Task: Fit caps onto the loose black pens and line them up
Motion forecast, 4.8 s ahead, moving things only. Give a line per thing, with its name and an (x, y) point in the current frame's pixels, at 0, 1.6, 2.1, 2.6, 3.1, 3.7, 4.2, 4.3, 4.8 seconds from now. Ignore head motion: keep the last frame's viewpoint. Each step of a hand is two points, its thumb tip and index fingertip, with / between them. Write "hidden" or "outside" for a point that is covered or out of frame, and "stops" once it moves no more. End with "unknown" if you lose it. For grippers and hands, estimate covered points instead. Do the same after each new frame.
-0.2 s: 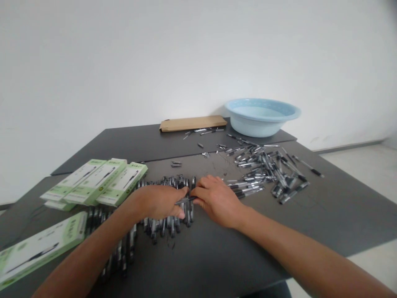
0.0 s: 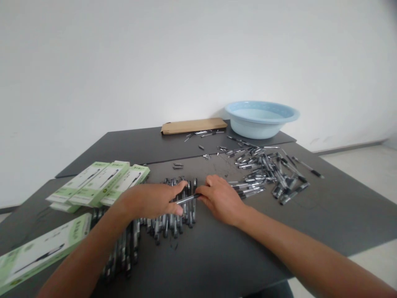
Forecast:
black capped pen: (187, 199) (195, 201) (190, 203) stops
right hand: (200, 199)/(199, 195) (199, 185)/(198, 181) (194, 192)/(191, 188) (199, 182)/(197, 179) (211, 150)/(213, 150) (210, 135)/(212, 132) (203, 136)/(204, 133) (204, 136)/(204, 133) (212, 134)/(212, 131)

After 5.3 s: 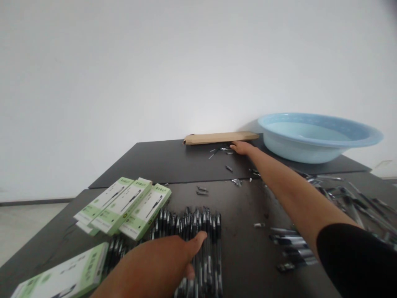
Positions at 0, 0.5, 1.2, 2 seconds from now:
bunch of small pen parts: (227, 151) (222, 151) (231, 159) (238, 182)
left hand: (175, 273)/(204, 238) (180, 272)/(206, 245) (186, 285)/(205, 266) (185, 297)/(204, 292)
right hand: (232, 148)/(232, 146) (221, 151)/(222, 146) (231, 161)/(227, 156) (239, 181)/(235, 177)

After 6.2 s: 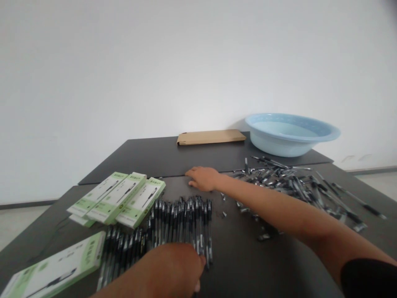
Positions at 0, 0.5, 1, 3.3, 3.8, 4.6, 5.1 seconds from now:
pen barrel with black grip: hidden hidden hidden hidden (223, 222) (211, 214) hidden
left hand: (190, 284)/(198, 283) (191, 297)/(196, 297) (184, 285)/(195, 285) (206, 262)/(207, 234) (223, 257)/(218, 223) (210, 238)/(208, 203) (206, 236)/(207, 202)
right hand: (191, 184)/(189, 177) (205, 190)/(205, 186) (160, 182)/(158, 182) (271, 205)/(265, 202) (222, 230)/(224, 223) (234, 217)/(228, 210) (249, 188)/(247, 187)

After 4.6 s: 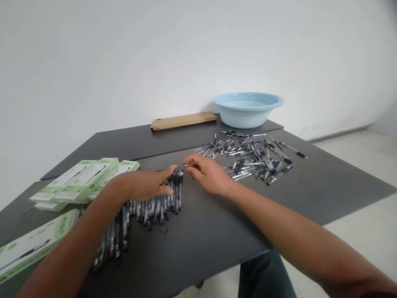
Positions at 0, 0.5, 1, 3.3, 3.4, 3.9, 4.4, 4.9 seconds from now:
pen barrel with black grip: (174, 175) hidden hidden (163, 186) stops
thin ink refill: hidden hidden hidden (197, 144) (196, 140) (191, 146) (199, 161) (195, 171)
right hand: (188, 170)/(184, 166) (210, 154)/(210, 154) (214, 144)/(215, 145) (199, 146)/(199, 144) (197, 142)/(197, 139) (197, 150)/(194, 151) (201, 159)/(197, 160) (200, 160)/(201, 163)

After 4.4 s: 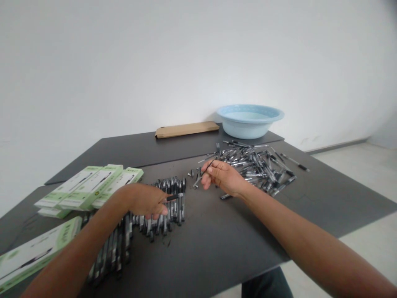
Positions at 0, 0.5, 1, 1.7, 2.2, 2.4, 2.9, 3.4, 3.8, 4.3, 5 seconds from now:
pen barrel with black grip: (171, 198) (171, 195) (171, 195) (172, 196) (171, 195) (171, 196) (168, 193) (165, 190) (166, 192) (166, 193) (169, 196)
thin ink refill: (205, 171) (202, 181) (200, 180) (199, 180) (199, 183) (199, 184) (198, 183) (196, 178) (195, 181) (194, 181) (192, 186)
left hand: (166, 213)/(158, 220) (168, 211)/(160, 218) (167, 209)/(159, 216) (167, 211)/(162, 215) (167, 211)/(162, 215) (167, 211)/(159, 216) (164, 208)/(156, 214) (162, 206)/(159, 211) (163, 207)/(165, 206) (163, 208)/(158, 214) (165, 209)/(156, 218)
right hand: (208, 169)/(204, 170) (207, 171)/(207, 173) (209, 170)/(210, 171) (209, 172)/(208, 173) (205, 182)/(204, 181) (202, 183)/(204, 184) (202, 191)/(201, 178) (210, 179)/(209, 173) (207, 181)/(207, 178) (206, 182)/(206, 180) (205, 184)/(205, 180)

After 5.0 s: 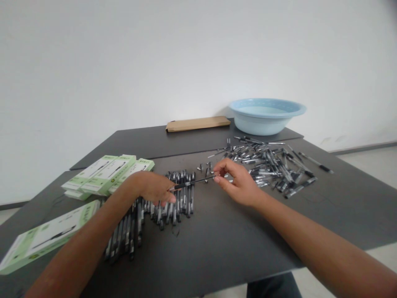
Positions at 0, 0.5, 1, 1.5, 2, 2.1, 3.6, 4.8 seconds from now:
thin ink refill: (202, 180) (202, 180) (200, 182) (199, 182) (196, 185) (196, 184) (197, 188) (197, 189)
left hand: (175, 200)/(165, 207) (175, 200)/(167, 207) (175, 201)/(167, 208) (175, 202)/(166, 208) (175, 203)/(167, 209) (175, 203)/(168, 209) (178, 205)/(173, 208) (177, 206)/(178, 204)
right hand: (216, 178)/(216, 174) (216, 180)/(216, 179) (216, 181)/(216, 182) (215, 183)/(216, 181) (213, 184)/(211, 185) (212, 186)/(211, 184) (208, 192)/(208, 187) (208, 193)/(208, 192)

